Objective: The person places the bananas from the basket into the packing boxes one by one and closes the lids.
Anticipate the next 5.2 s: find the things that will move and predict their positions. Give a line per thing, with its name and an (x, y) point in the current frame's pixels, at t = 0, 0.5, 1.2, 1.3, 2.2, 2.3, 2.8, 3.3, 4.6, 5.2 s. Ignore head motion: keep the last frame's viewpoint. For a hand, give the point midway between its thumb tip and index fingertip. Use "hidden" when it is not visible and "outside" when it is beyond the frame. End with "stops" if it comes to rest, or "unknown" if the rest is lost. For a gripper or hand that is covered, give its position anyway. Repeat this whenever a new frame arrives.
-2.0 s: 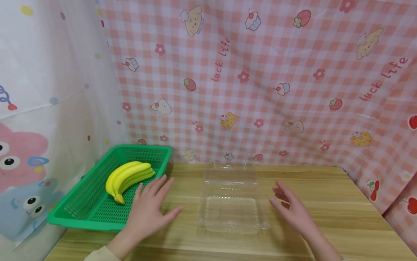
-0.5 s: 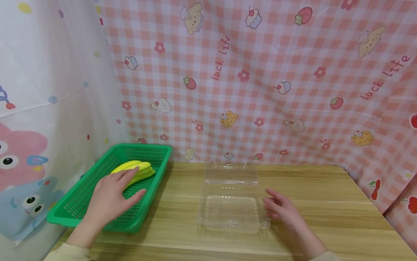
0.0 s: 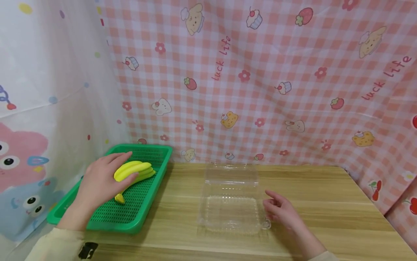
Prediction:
left hand: (138, 162) (141, 152) (145, 148) (144, 148) (138, 151) (139, 152) (143, 154) (146, 159) (146, 168) (146, 170)

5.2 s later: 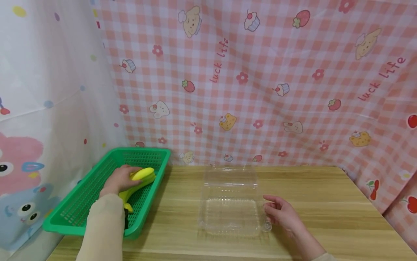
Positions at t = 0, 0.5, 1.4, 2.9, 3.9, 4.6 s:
bunch of yellow bananas: (137, 181) (137, 179) (137, 167) (191, 167) (232, 190) (241, 205)
left hand: (145, 174) (144, 170) (143, 159) (195, 166) (237, 189) (244, 204)

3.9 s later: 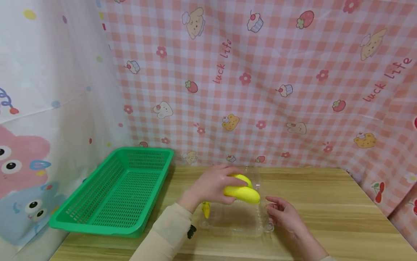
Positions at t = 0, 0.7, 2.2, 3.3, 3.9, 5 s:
bunch of yellow bananas: (235, 190) (243, 205) (243, 207) (235, 205) stops
left hand: (239, 189) (246, 204) (246, 205) (213, 177) (203, 171) (202, 172)
right hand: (263, 200) (263, 200) (263, 200) (269, 183) (265, 174) (260, 173)

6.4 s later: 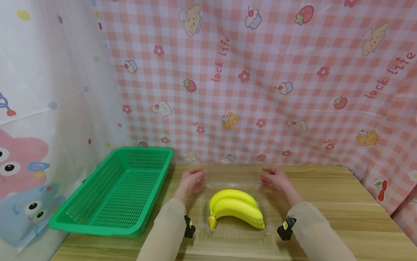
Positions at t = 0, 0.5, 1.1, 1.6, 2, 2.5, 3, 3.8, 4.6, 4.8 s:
left hand: (203, 169) (204, 165) (204, 165) (203, 166) (203, 168) (202, 172) (201, 178) (200, 188) (201, 198) (201, 199)
right hand: (258, 170) (257, 165) (258, 164) (259, 166) (260, 168) (261, 172) (261, 178) (264, 188) (265, 197) (265, 198)

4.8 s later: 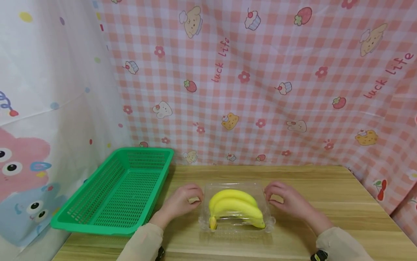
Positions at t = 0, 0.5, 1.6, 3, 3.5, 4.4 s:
left hand: (201, 199) (201, 200) (200, 203) (200, 209) (203, 211) (203, 216)
right hand: (265, 197) (265, 199) (267, 201) (267, 209) (266, 210) (265, 216)

